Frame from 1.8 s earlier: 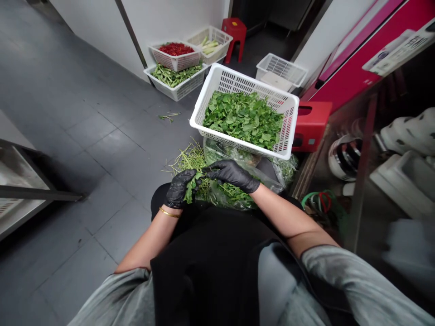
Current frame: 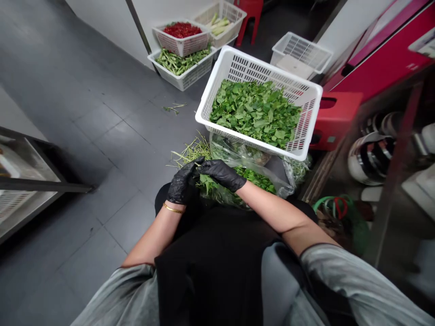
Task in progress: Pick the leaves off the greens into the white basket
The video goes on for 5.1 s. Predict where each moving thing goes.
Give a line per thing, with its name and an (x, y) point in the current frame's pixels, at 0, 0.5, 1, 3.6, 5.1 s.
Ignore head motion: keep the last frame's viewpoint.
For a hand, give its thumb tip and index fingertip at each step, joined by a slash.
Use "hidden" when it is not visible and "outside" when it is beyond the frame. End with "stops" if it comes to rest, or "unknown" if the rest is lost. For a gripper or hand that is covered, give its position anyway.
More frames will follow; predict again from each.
small leafy sprig: (203, 177) (205, 182) (206, 187) hidden hidden
right hand: (194, 173)/(198, 175) (203, 170)/(209, 172) (208, 183)/(213, 181) (251, 192)/(248, 187) (232, 175)/(231, 175)

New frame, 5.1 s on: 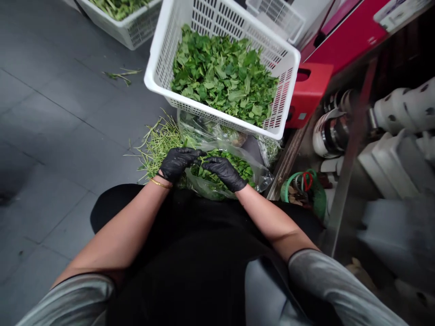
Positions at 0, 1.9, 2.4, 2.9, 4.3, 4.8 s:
clear plastic bag of greens: (224, 172) (223, 167) (218, 166) (219, 167) (222, 163) (220, 167)
left hand: (201, 156)/(201, 158) (193, 167)/(182, 168) (185, 156)/(179, 161) (190, 171)/(190, 165) (195, 170)/(196, 164) (201, 177)/(202, 169)
right hand: (204, 165)/(203, 165) (210, 179)/(210, 180) (211, 163)/(212, 165) (210, 158)/(208, 159) (205, 169)/(202, 169) (226, 166)/(224, 169)

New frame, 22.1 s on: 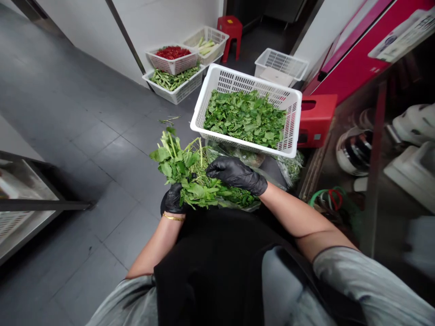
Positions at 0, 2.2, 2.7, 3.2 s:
large bunch of leafy greens: (188, 172) hidden (211, 184) (200, 183)
right hand: (207, 175)/(205, 176) (230, 163)/(235, 165) (216, 186)/(208, 182) (228, 176)/(230, 181)

